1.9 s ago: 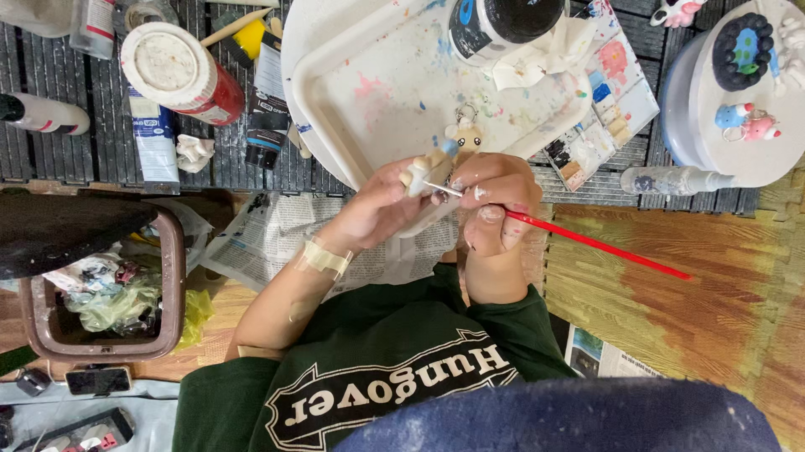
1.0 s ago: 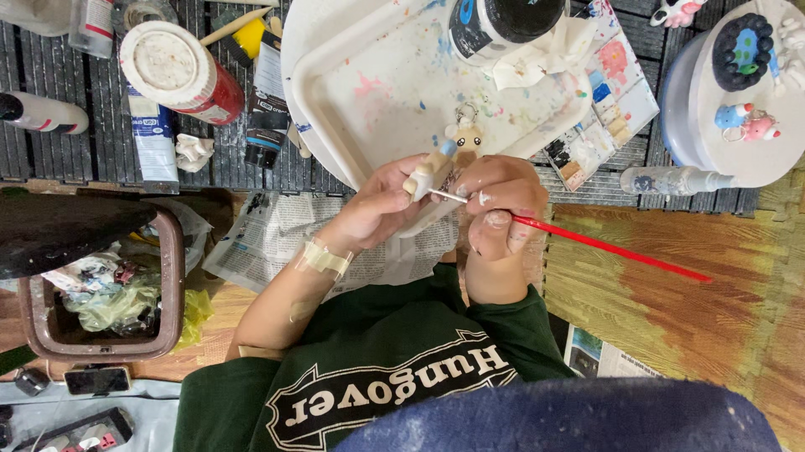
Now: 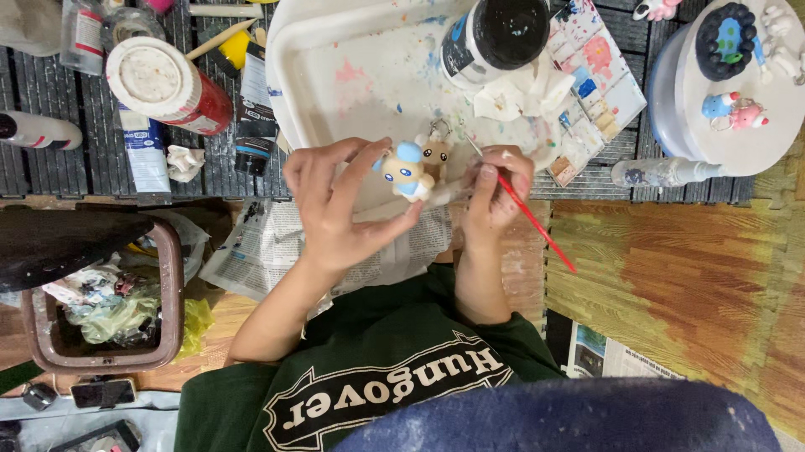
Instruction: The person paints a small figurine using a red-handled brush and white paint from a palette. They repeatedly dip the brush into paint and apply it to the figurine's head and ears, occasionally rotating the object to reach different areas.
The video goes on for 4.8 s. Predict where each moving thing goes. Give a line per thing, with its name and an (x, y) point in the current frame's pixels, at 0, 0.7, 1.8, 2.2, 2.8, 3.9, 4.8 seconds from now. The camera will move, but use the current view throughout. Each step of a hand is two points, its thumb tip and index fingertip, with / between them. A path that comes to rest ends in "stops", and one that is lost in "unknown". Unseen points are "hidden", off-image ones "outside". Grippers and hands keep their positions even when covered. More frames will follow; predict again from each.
red-handled paintbrush: (523, 208) (510, 201) (517, 192) (530, 175) (564, 131) (549, 146) (526, 118)
blue-eared figurine keychain: (404, 171) (328, 74) (330, 69) stops
paint-stained white tray: (413, 100) (421, 110) (413, 103) (419, 99) (422, 92) (442, 86) (393, 60)
left hand: (417, 202)/(382, 148) (330, 106)/(300, 58) (316, 165)/(294, 134) (298, 178)/(299, 178) (380, 187)/(376, 182) (365, 173)/(356, 168) (362, 167)/(361, 142)
right hand: (488, 164)/(494, 160) (478, 159)/(480, 153) (499, 164)/(487, 153) (512, 146)/(523, 139) (532, 112)/(534, 118) (528, 120)/(525, 119) (491, 101)/(496, 106)

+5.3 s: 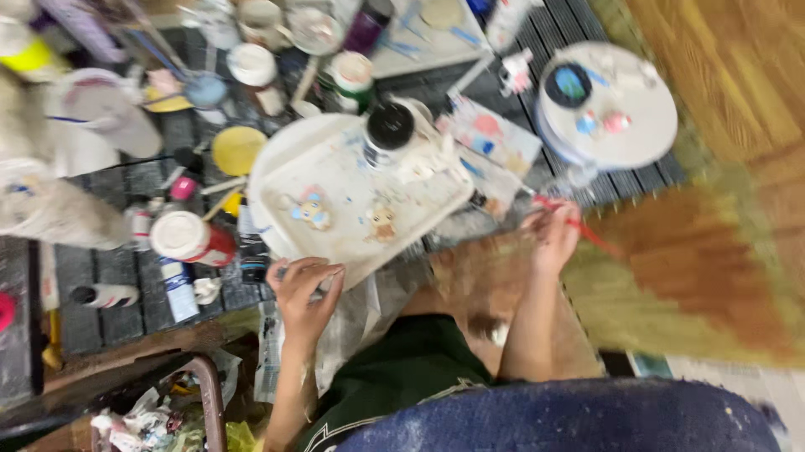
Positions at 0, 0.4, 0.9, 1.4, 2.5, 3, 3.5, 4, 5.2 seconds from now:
red-handled paintbrush: (569, 221) (573, 217) (575, 224) (518, 199) (526, 284) (491, 286) (490, 288) (496, 280) (487, 280)
blue sculpting tool: (470, 167) (470, 167) (470, 167) (524, 169) (489, 234) (470, 223) (474, 220) (470, 220) (429, 219)
left hand: (341, 272)/(339, 268) (359, 282)/(360, 273) (355, 277)/(356, 270) (352, 280)/(353, 272) (447, 258)/(455, 251) (429, 251)/(435, 240) (433, 248)/(438, 240) (430, 246)/(434, 238) (380, 225)/(398, 233)
right hand: (565, 207)/(554, 204) (553, 203)/(560, 208) (562, 211)/(561, 207) (501, 196)/(518, 192) (523, 289)/(535, 279) (487, 289)/(502, 284) (485, 287)/(500, 284) (491, 282)/(505, 281) (480, 285)/(490, 287)

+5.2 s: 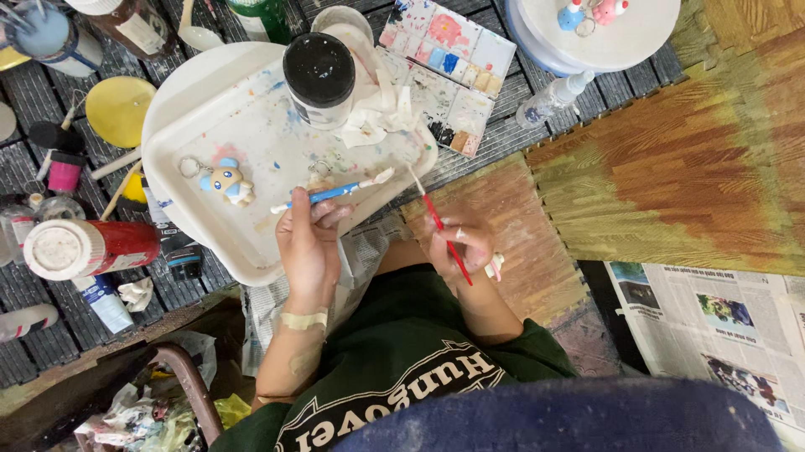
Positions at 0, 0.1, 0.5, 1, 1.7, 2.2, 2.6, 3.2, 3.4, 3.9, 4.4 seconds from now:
red-handled paintbrush: (439, 223) (432, 235) (431, 231) (418, 239) (488, 203) (529, 153) (529, 148) (519, 155) (522, 152) (524, 143) (526, 138)
blue sculpting tool: (335, 193) (335, 192) (340, 197) (346, 195) (406, 206) (476, 138) (438, 104) (429, 102) stops
left hand: (295, 194)/(322, 196) (297, 193)/(321, 198) (307, 193)/(329, 200) (313, 193)/(332, 194) (384, 217)/(388, 208) (459, 202)/(470, 164) (438, 174)/(441, 144) (457, 224)/(467, 187) (434, 266)/(442, 235) (284, 218)/(263, 196) (321, 231)/(287, 178)
right hand: (433, 230)/(444, 232) (426, 236)/(437, 242) (422, 229)/(438, 237) (414, 237)/(425, 247) (481, 206)/(491, 209) (519, 145)/(523, 149) (516, 138)/(521, 139) (510, 150)/(514, 147) (515, 145)/(518, 141) (513, 137)/(516, 135) (514, 131)/(514, 130)

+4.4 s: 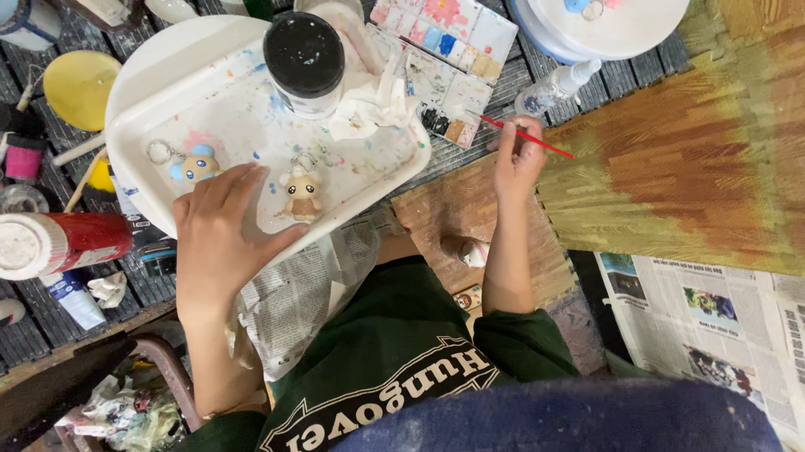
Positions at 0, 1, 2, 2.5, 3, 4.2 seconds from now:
red-handled paintbrush: (519, 133) (431, 161) (355, 168) (357, 175) (361, 174) (374, 189)
white-eared tan figurine keychain: (301, 193) (298, 196) (274, 230) (280, 229) stops
left hand: (299, 230)/(261, 172) (297, 232)/(284, 164) (286, 252)/(236, 203) (289, 253)/(243, 205) stops
right hand: (507, 125)/(508, 125) (435, 154)/(429, 156) (316, 178)/(320, 171) (315, 189)/(317, 183) (322, 183)/(319, 181) (325, 195)/(323, 188)

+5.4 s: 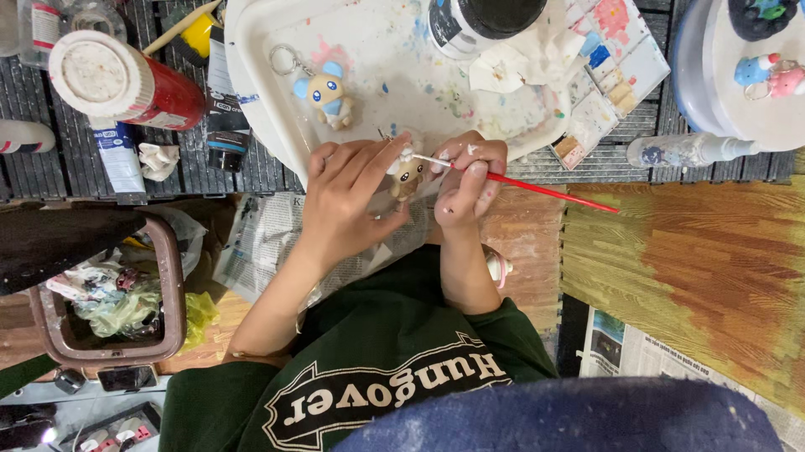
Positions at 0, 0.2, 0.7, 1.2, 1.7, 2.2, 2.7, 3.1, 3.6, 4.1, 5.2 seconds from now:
red-handled paintbrush: (514, 183) (514, 187) (508, 192) (515, 182) (516, 186) (521, 183) (499, 209) (473, 231) (470, 230) (481, 228) (507, 197)
right hand: (480, 163)/(466, 157) (476, 165)/(463, 161) (469, 170)/(464, 156) (477, 163)/(476, 149) (475, 164)/(478, 150) (482, 161)/(484, 149) (465, 176)/(470, 165) (438, 193)/(457, 181) (438, 193)/(453, 182) (446, 187)/(459, 174) (466, 169)/(470, 157)

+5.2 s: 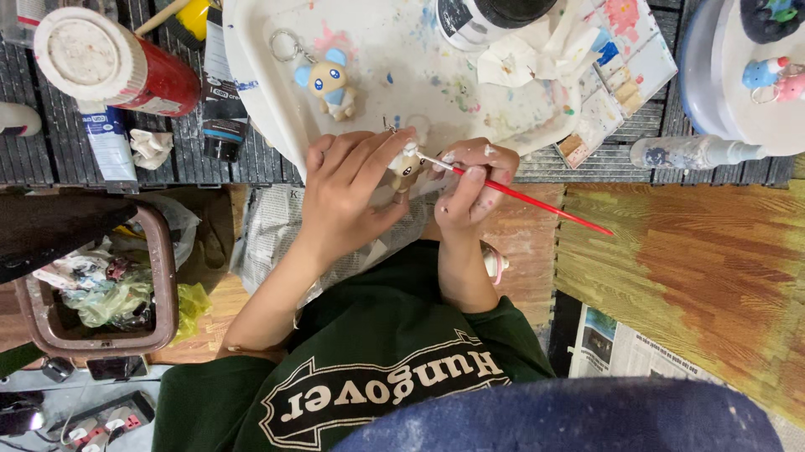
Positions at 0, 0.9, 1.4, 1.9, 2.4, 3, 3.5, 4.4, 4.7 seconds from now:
red-handled paintbrush: (513, 193) (524, 161) (527, 166) (523, 170) (522, 169) (524, 169) (525, 169) (541, 159) (546, 151)
left hand: (396, 194)/(405, 133) (396, 191)/(408, 135) (399, 191)/(406, 132) (404, 202)/(407, 131) (404, 202)/(407, 130) (404, 201)/(407, 132) (404, 201)/(407, 132) (406, 200)/(410, 132) (402, 187)/(400, 114)
right hand: (473, 164)/(477, 152) (479, 147)/(480, 136) (484, 149)/(483, 137) (473, 158)/(472, 143) (474, 153)/(471, 143) (476, 153)/(475, 141) (480, 152)/(476, 144) (520, 142)/(505, 137) (532, 138)/(516, 132)

